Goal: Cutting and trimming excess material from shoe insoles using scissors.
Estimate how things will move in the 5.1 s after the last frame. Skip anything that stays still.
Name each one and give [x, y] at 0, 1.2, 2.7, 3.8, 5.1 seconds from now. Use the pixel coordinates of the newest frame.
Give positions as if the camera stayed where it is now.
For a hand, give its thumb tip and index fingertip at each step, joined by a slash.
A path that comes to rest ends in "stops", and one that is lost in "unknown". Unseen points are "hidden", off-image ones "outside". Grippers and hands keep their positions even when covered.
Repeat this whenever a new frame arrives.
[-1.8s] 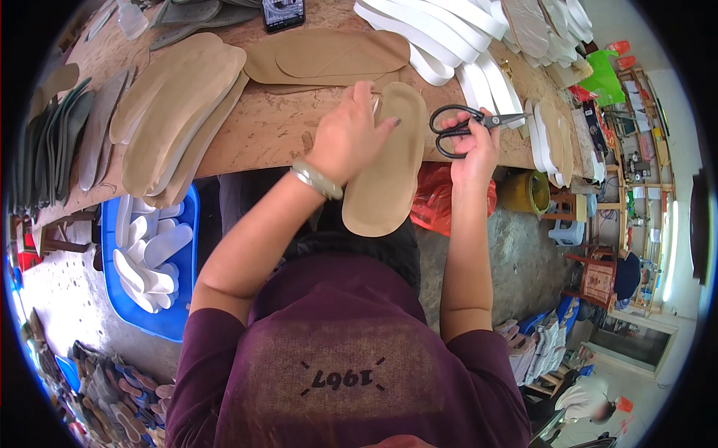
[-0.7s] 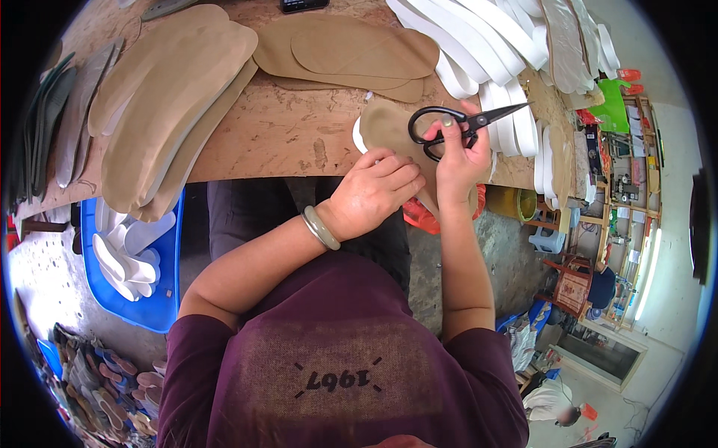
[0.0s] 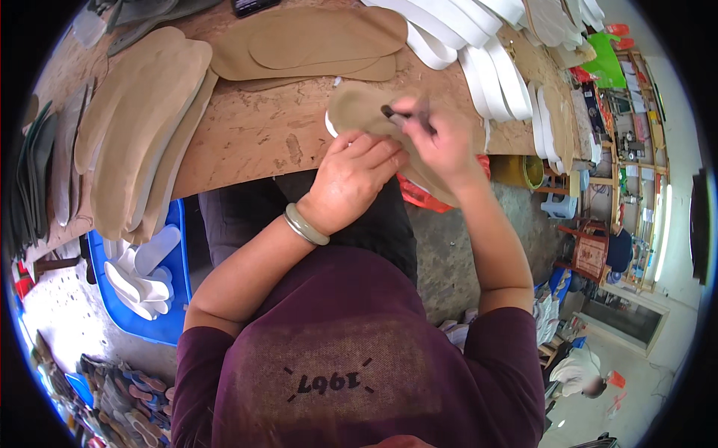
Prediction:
black scissors: [413, 116] [458, 91] [458, 91] [428, 84] [346, 165]
tan-covered white insole: [395, 140] [399, 155] [570, 105] [557, 101] [557, 101]
tan-covered white insole: [146, 132] [146, 132] [146, 132] [211, 101] [330, 126]
left hand: [386, 171]/[405, 157] [369, 174]/[400, 169] [415, 219]/[417, 192] [213, 173]/[204, 108] [360, 175]/[370, 153]
right hand: [425, 108]/[425, 91] [444, 118]/[439, 100] [575, 139]/[577, 133] [433, 90]/[431, 68] [376, 150]/[359, 135]

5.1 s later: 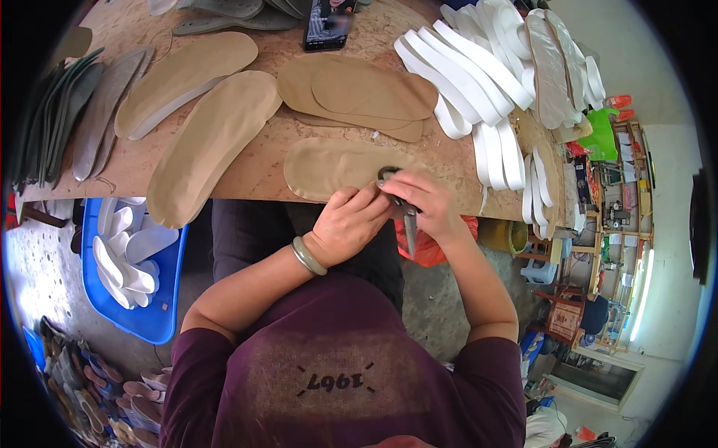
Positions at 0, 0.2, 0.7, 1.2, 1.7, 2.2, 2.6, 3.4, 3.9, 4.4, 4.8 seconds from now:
black scissors: [405, 205] [418, 174] [395, 189] [384, 196] [385, 182] [366, 192] [384, 161] [358, 145] [334, 127] [321, 138] [301, 167]
tan-covered white insole: [359, 170] [361, 169] [358, 164] [355, 162] [355, 161] [352, 160] [354, 158] [351, 156] [352, 157] [351, 157] [345, 157]
left hand: [378, 217]/[390, 200] [377, 216]/[392, 199] [377, 215]/[393, 198] [371, 211]/[386, 191] [372, 207]/[386, 186] [370, 205]/[387, 187] [370, 202]/[389, 185] [371, 200]/[387, 182] [372, 200]/[385, 182] [366, 204]/[381, 183] [365, 203]/[380, 184]
right hand: [396, 199]/[387, 184] [401, 170]/[402, 153] [393, 176]/[381, 159] [384, 180]/[375, 163] [389, 162]/[382, 150] [386, 165]/[370, 154] [387, 149]/[383, 139] [361, 134]/[355, 121] [343, 125]/[336, 112] [328, 132]/[321, 116] [319, 141]/[301, 132]

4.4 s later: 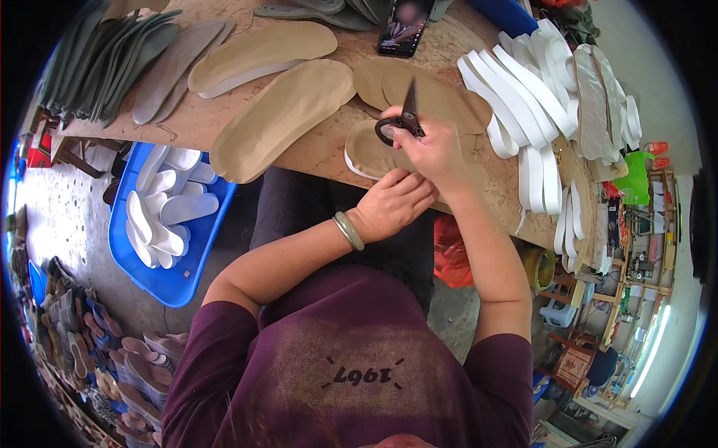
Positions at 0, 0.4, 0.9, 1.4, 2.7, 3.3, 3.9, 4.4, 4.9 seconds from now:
black scissors: [406, 120] [384, 139] [469, 103] [421, 123] [376, 107] [494, 130] [431, 144] [453, 146] [484, 135]
tan-covered white insole: [408, 160] [402, 159] [407, 171] [408, 169] [379, 195] [371, 175] [363, 166] [371, 156] [385, 152]
left hand: [415, 207]/[432, 189] [414, 205]/[431, 189] [418, 233]/[418, 199] [431, 225]/[426, 184] [425, 206]/[405, 157] [409, 212]/[423, 191] [388, 205]/[407, 181] [394, 201]/[412, 182] [406, 201]/[420, 182]
right hand: [394, 131]/[390, 116] [384, 138]/[370, 125] [448, 97]/[450, 81] [410, 134]/[404, 119] [375, 116]/[366, 104] [480, 127]/[486, 114] [425, 153]/[417, 143] [435, 158]/[430, 145] [467, 149]/[465, 136]

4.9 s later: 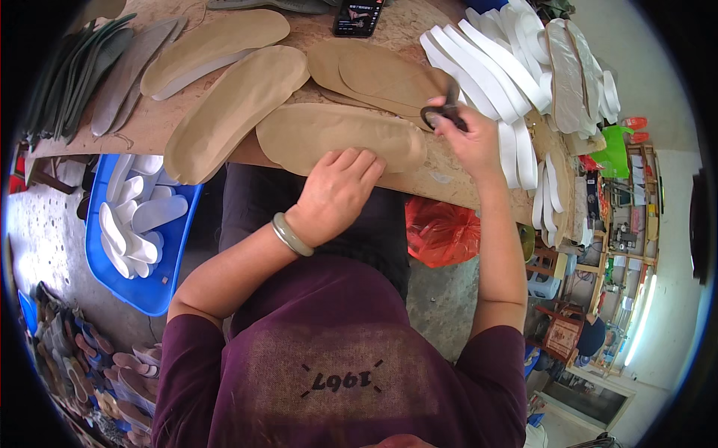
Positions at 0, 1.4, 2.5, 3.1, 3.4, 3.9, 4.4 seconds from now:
black scissors: [448, 110] [417, 144] [397, 159] [378, 98] [373, 106] [410, 117] [368, 87]
tan-covered white insole: [342, 137] [345, 139] [346, 137] [345, 138] [346, 136] [381, 143] [384, 144]
left hand: [368, 185]/[382, 165] [387, 193]/[401, 170] [384, 190]/[399, 171] [387, 190]/[402, 174] [388, 192]/[403, 171] [405, 206]/[419, 184] [391, 204]/[407, 176]
right hand: [430, 126]/[427, 112] [423, 143]/[420, 124] [397, 152]/[386, 137] [373, 117]/[361, 102] [367, 122]/[363, 105] [402, 129]/[397, 112] [372, 101]/[373, 95]

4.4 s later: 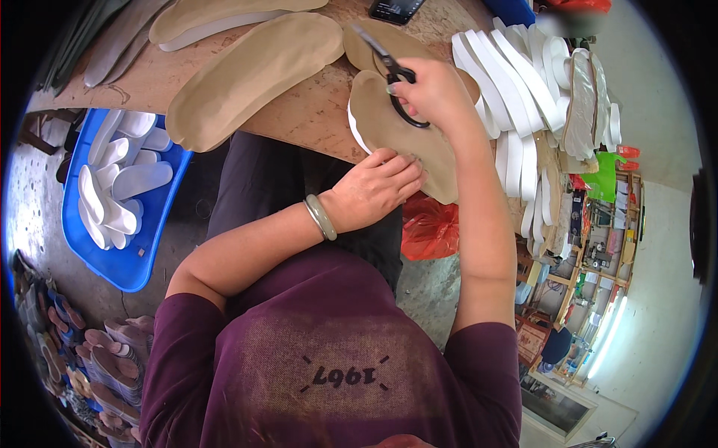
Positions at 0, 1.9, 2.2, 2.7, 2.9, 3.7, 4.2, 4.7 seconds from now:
black scissors: [397, 76] [380, 132] [435, 69] [476, 94] [477, 109] [414, 138] [418, 139] [484, 144]
tan-covered white insole: [404, 137] [397, 149] [391, 143] [396, 163] [377, 175] [363, 156] [362, 153] [361, 151]
left hand: [401, 198]/[423, 173] [390, 193]/[405, 180] [401, 205]/[399, 175] [399, 201]/[411, 146] [379, 188]/[401, 157] [387, 213]/[409, 165] unknown
right hand: [399, 90]/[400, 85] [386, 130]/[367, 111] [416, 63]/[420, 50] [457, 98]/[471, 69] [459, 108]/[473, 83] [412, 138]/[407, 118] [421, 140]/[415, 128] [460, 133]/[464, 126]

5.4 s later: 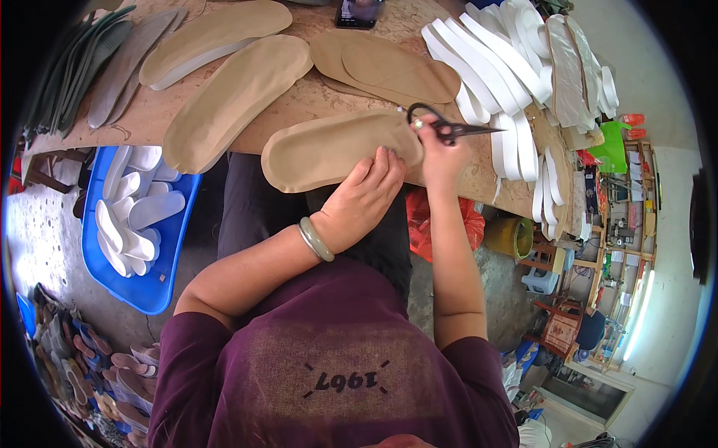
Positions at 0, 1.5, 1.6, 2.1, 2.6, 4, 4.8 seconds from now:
black scissors: [448, 129] [441, 125] [450, 118] [443, 113] [406, 113] [455, 146] [455, 146]
tan-covered white insole: [342, 148] [333, 143] [337, 138] [330, 129] [325, 130] [641, 238] [609, 219]
left hand: [381, 195]/[396, 161] [384, 195]/[394, 167] [383, 190]/[395, 161] [381, 185]/[394, 156] [383, 187]/[395, 157] [433, 210]/[441, 197] [235, 104]/[211, 76]
right hand: [418, 128]/[421, 120] [407, 123]/[410, 117] [414, 121]/[415, 117] [411, 110]/[409, 105] [394, 117]/[390, 105] [555, 222]/[560, 217] [567, 187]/[574, 175]

